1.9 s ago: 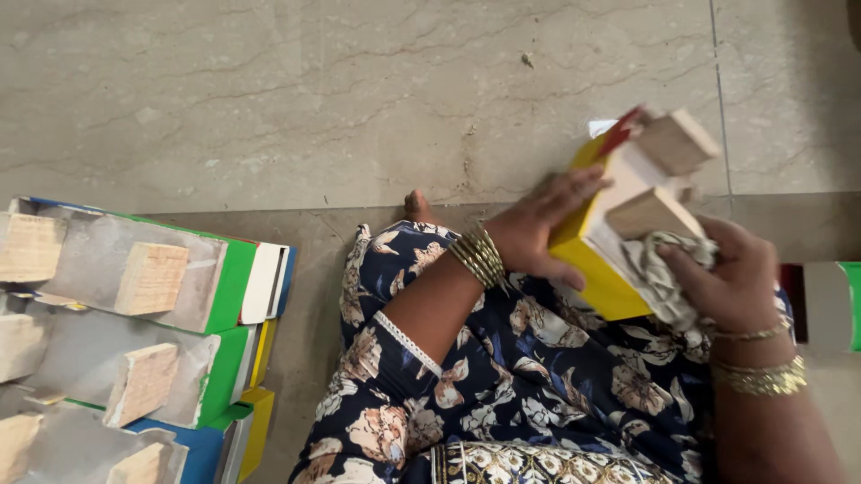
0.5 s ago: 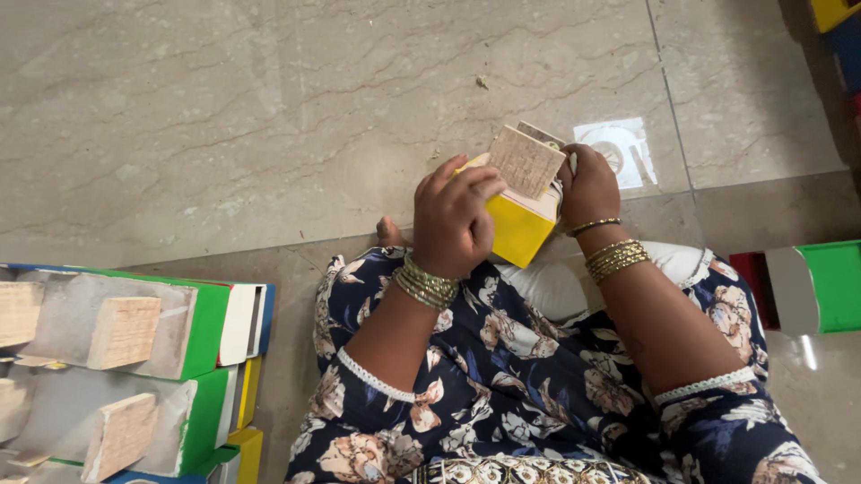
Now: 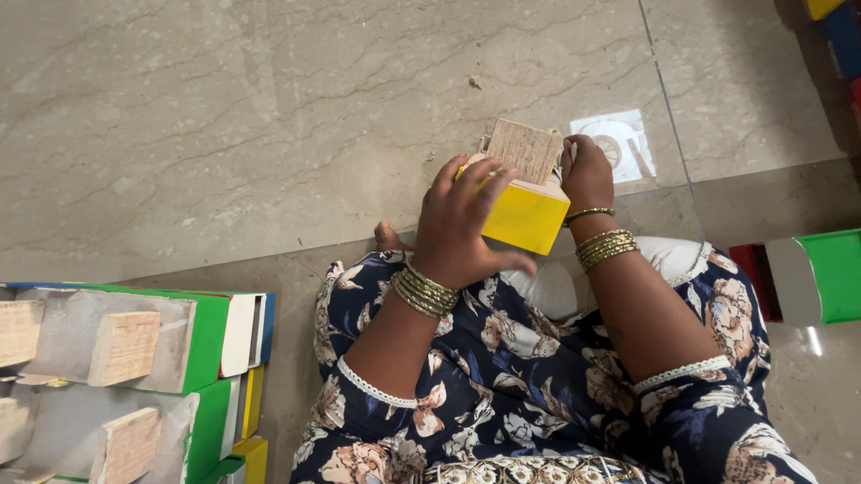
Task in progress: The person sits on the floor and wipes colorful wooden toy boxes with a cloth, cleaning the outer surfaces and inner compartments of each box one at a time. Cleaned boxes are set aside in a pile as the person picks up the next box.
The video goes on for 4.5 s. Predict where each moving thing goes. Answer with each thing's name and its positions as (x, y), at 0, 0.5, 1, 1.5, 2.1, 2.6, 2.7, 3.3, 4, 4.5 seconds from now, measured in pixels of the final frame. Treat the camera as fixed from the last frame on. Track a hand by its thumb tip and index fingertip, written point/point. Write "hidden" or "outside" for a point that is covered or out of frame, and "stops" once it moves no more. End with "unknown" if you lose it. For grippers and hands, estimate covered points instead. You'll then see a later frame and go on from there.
yellow wooden toy truck with red front and blue bed: (519, 195) (482, 164) (491, 172) (483, 172) (485, 172) (494, 178) (482, 176) (482, 175) (480, 178) (501, 175)
crumpled off-white cloth: (566, 156) (535, 128) (573, 160) (520, 176) (533, 170) (542, 153) (523, 176) (527, 191) (537, 200) (472, 242)
left hand: (532, 266)/(508, 174) (487, 197)/(434, 148) (474, 197)/(433, 153) (483, 200)/(445, 157) (463, 184)/(419, 138) (476, 195)/(444, 150) (471, 195)/(436, 151) (477, 195)/(442, 150) (468, 195)/(418, 164) (483, 203)/(438, 162)
right hand: (566, 147)/(571, 144) (540, 165)/(550, 139) (587, 175)/(603, 142) (520, 204)/(525, 185) (543, 178)/(544, 159) (553, 159)/(548, 138) (534, 182)/(533, 157) (545, 188)/(540, 167) (562, 196)/(549, 183) (469, 249)/(467, 230)

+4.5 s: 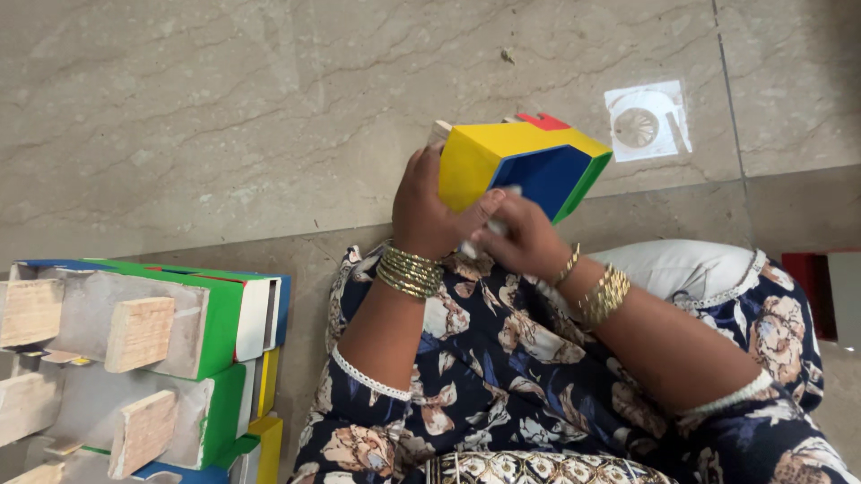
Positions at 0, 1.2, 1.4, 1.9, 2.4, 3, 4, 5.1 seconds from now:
yellow wooden toy truck with red front and blue bed: (518, 164) (542, 190) (539, 188) (554, 188) (549, 197) (549, 191) (533, 231) (543, 197)
crumpled off-white cloth: (484, 231) (505, 165) (521, 166) (523, 163) (536, 224) (531, 186) (603, 167) (606, 126)
left hand: (497, 193)/(451, 147) (488, 184)/(465, 159) (485, 174)/(466, 156) (497, 188)/(473, 159) (500, 188)/(480, 165) (497, 178)/(476, 163) (500, 200)/(506, 207) (510, 193)/(519, 188)
right hand: (481, 238)/(480, 218) (508, 218)/(501, 180) (518, 193)/(531, 163) (505, 230)/(486, 204) (538, 227)/(545, 218) (542, 213)/(538, 203) (608, 162)/(635, 143) (607, 132)/(587, 115)

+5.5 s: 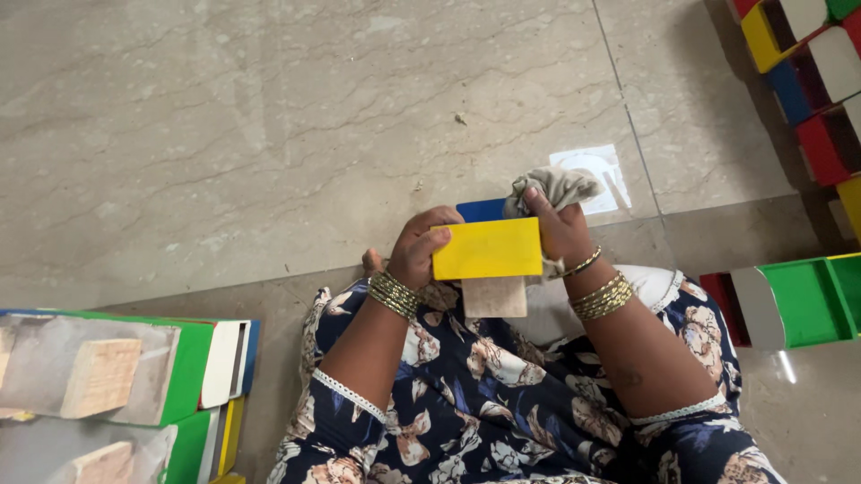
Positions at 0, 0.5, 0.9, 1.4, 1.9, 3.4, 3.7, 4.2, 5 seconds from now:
yellow wooden toy truck with red front and blue bed: (490, 249) (459, 254) (461, 233) (465, 224) (477, 215) (479, 223) (494, 212) (484, 223) (491, 215)
crumpled off-white cloth: (554, 191) (495, 214) (534, 199) (522, 200) (535, 203) (517, 194) (442, 245) (502, 196) (480, 203)
left hand: (446, 233)/(460, 231) (440, 244)/(451, 226) (423, 213)/(414, 230) (432, 211)/(425, 227) (423, 207)/(418, 222) (425, 216)/(415, 238) (423, 220)/(414, 242) (443, 226)/(430, 230) (448, 221)/(430, 231)
right hand: (531, 191)/(519, 191) (481, 210)/(470, 207) (517, 189)/(522, 173) (503, 237)/(523, 191) (537, 195)/(546, 184) (518, 222)/(523, 183) (463, 272)/(455, 244) (504, 214)/(510, 199) (493, 231)/(489, 216)

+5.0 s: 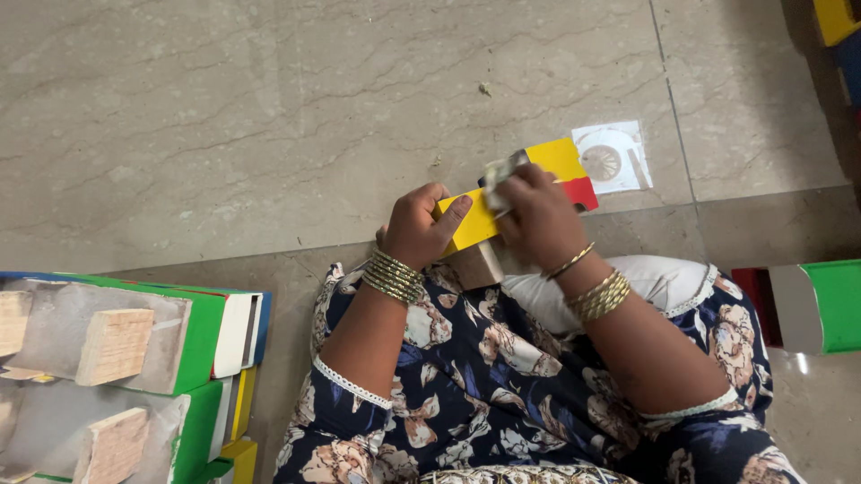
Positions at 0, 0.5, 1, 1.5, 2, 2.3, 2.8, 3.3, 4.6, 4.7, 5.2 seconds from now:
yellow wooden toy truck with red front and blue bed: (514, 195) (511, 195) (510, 192) (485, 205) (486, 197) (514, 173) (529, 189) (533, 178) (516, 201) stops
crumpled off-white cloth: (502, 181) (573, 155) (571, 150) (531, 166) (567, 200) (631, 153) (617, 139) (601, 154) (570, 175) (622, 153) (499, 222)
left hand: (468, 200)/(448, 209) (473, 210)/(452, 203) (465, 199)/(449, 201) (438, 192)/(426, 201) (413, 187)/(409, 196) (395, 183)/(402, 192) (468, 205)/(448, 204) (465, 185)/(455, 180) (490, 229)/(469, 161) (499, 230)/(478, 165) (510, 242)/(494, 180)
right hand: (514, 211)/(510, 195) (569, 153)/(583, 149) (569, 156)/(576, 153) (516, 204)/(516, 193) (558, 156)/(545, 168) (635, 132)/(606, 125) (631, 122)/(607, 117) (577, 164)/(620, 108) (588, 160)/(587, 150) (648, 132)/(637, 127) (516, 247)/(500, 226)

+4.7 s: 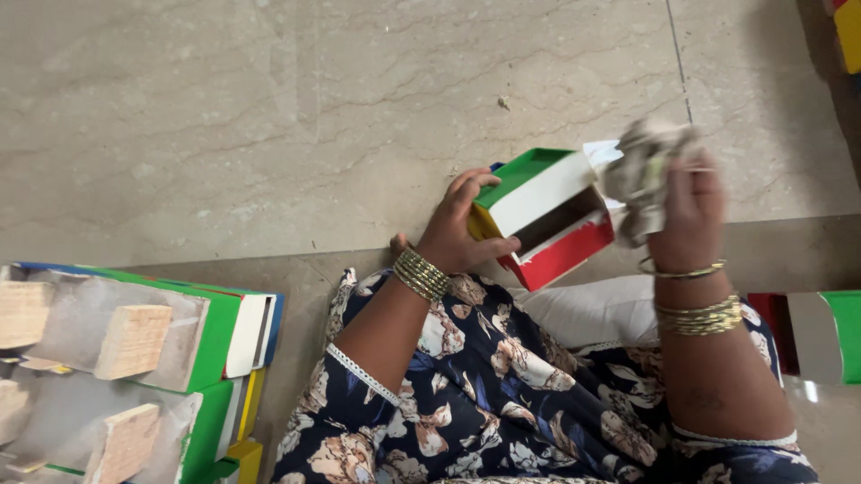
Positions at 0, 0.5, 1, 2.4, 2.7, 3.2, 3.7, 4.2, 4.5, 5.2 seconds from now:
yellow wooden toy truck with red front and blue bed: (541, 218) (537, 215) (541, 219) (495, 234) (465, 199) (463, 179) (470, 178) (469, 178) (473, 177) (483, 177)
crumpled off-white cloth: (646, 172) (520, 237) (631, 183) (545, 221) (539, 199) (530, 185) (544, 199) (465, 242) (544, 193) (557, 190)
left hand: (516, 244)/(498, 178) (527, 257)/(514, 194) (505, 226)/(494, 193) (447, 222)/(465, 182) (414, 193)/(427, 185) (415, 171)/(432, 155) (407, 172)/(434, 164) (392, 175)/(430, 169) (412, 175)/(442, 172) (419, 173)/(448, 173)
right hand: (674, 153)/(661, 147) (536, 263)/(522, 242) (665, 180)/(664, 157) (552, 228)/(552, 205) (553, 205)/(547, 179) (535, 215)/(544, 184) (566, 208)/(570, 180) (483, 269)/(473, 239) (539, 210)/(550, 175) (555, 196)/(564, 180)

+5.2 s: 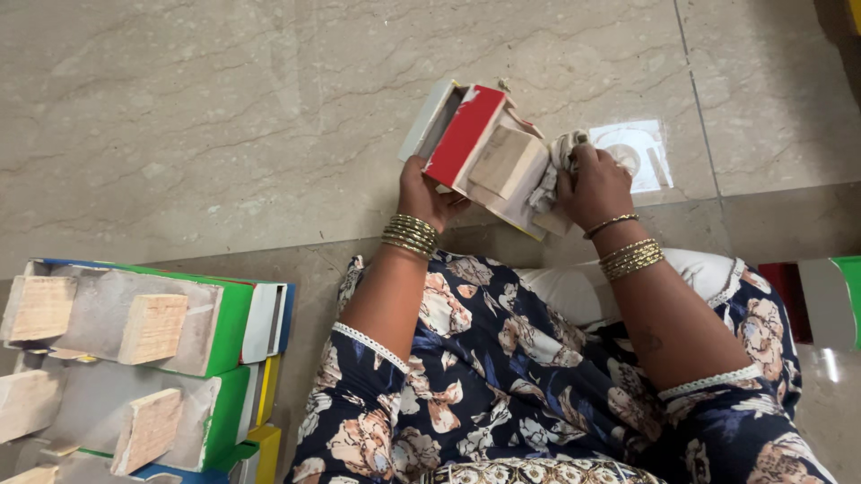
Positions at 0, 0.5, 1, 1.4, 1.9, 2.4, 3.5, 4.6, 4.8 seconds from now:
yellow wooden toy truck with red front and blue bed: (487, 159) (474, 151) (484, 155) (496, 153) (497, 152) (509, 159) (502, 162) (512, 163) (492, 157)
crumpled off-white cloth: (561, 168) (470, 239) (512, 210) (588, 144) (523, 202) (478, 303) (609, 209) (582, 139) (563, 128)
left hand: (423, 158)/(452, 157) (402, 158)/(435, 150) (414, 160)/(442, 156) (441, 157)/(461, 154) (446, 162)/(451, 152) (450, 163)/(450, 160) (449, 163)/(452, 156) (451, 161)/(454, 158) (441, 150)/(465, 155)
right hand: (559, 174)/(568, 157) (499, 254)/(491, 234) (516, 226)/(522, 185) (576, 182)/(600, 137) (522, 233)/(520, 218) (501, 305)/(488, 297) (610, 203)/(618, 171) (565, 155)/(575, 134) (563, 187)/(563, 147)

